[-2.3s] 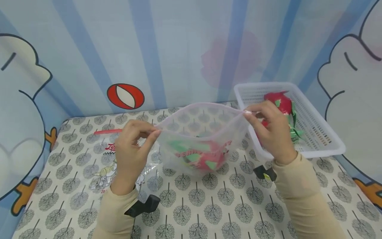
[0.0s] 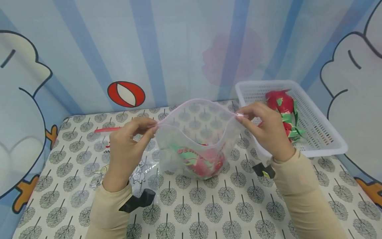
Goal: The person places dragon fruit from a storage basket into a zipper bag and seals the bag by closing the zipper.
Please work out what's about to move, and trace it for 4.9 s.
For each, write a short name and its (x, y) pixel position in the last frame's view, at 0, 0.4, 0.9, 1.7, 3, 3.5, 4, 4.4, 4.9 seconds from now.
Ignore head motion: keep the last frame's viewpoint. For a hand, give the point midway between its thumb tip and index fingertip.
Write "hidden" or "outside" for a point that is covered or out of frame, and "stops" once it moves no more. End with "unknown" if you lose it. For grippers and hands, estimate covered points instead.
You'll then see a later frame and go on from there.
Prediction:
red dragon fruit: (286, 130) (286, 130) (286, 130) (286, 130) (272, 132) stops
left hand: (158, 126) (161, 126) (165, 129) (168, 130) (166, 132) stops
right hand: (234, 117) (235, 117) (237, 118) (242, 122) (264, 124) (267, 125) (267, 128) stops

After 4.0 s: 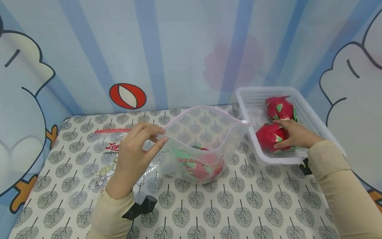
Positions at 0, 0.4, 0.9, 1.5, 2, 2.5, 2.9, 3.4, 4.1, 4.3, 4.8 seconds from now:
red dragon fruit: (272, 137) (272, 137) (272, 137) (272, 137) (271, 135) (272, 137) (272, 138) (272, 137) (272, 130) (273, 128) (275, 122)
right hand: (266, 133) (266, 133) (266, 133) (267, 132) (269, 130) (267, 132) (266, 135) (266, 135) (269, 129) (270, 127) (272, 121)

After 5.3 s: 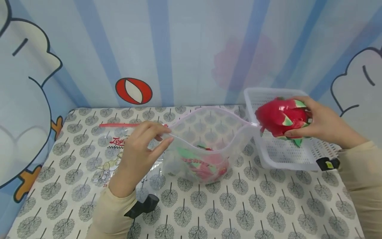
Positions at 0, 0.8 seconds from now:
red dragon fruit: (282, 117) (284, 98)
right hand: (280, 116) (284, 99)

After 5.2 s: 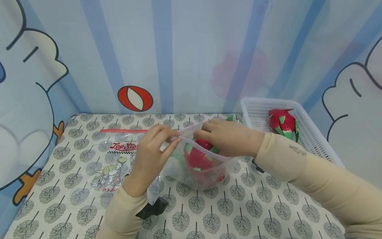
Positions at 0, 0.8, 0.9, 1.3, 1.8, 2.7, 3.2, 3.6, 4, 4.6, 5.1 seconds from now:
translucent pink zipper bag: (202, 158) (201, 158) (201, 158) (203, 157) (203, 153) (204, 150) (207, 149) stops
red dragon fruit: (202, 153) (201, 154) (201, 154) (201, 152) (201, 152) (200, 151) (203, 152) (200, 157) (199, 156) (202, 154) (208, 160)
red dragon fruit: (209, 177) (209, 177) (209, 177) (209, 177) (209, 177) (212, 175) (218, 173) stops
left hand: (180, 136) (177, 137) (177, 136) (176, 135) (174, 135) (169, 133) (169, 133) (170, 137) (169, 135) (171, 133) (172, 131)
right hand: (202, 143) (204, 147) (206, 147) (213, 140) (230, 129) (240, 131) (243, 128) (239, 131) (242, 132) (244, 132) (245, 132)

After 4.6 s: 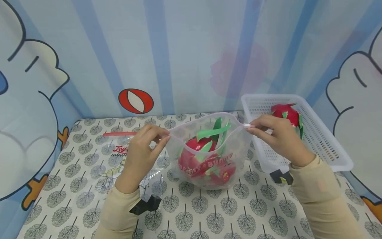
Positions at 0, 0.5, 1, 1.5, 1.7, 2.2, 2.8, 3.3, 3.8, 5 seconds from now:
translucent pink zipper bag: (208, 149) (208, 150) (209, 150) (212, 151) (217, 155) (218, 157) (218, 158) (217, 157) (216, 158) (217, 154)
red dragon fruit: (198, 156) (203, 161) stops
left hand: (170, 135) (171, 133) (176, 130) (211, 132) (228, 130) (240, 125) (243, 129) (242, 130) (241, 130) (232, 129)

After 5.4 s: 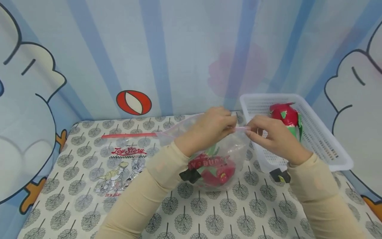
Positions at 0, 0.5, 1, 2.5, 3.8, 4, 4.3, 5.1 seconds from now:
translucent pink zipper bag: (215, 155) (214, 155) (215, 155) (213, 155) (213, 152) (214, 152) (212, 147) (208, 150)
red dragon fruit: (200, 160) (200, 160) (200, 160) (200, 160) (194, 156) (194, 156) (192, 152) (188, 153)
left hand: (231, 130) (230, 130) (229, 130) (216, 130) (179, 132) (177, 131) (175, 129) (166, 125)
right hand: (241, 132) (235, 131) (241, 130) (249, 129) (252, 127) (253, 125) (255, 125) (249, 126)

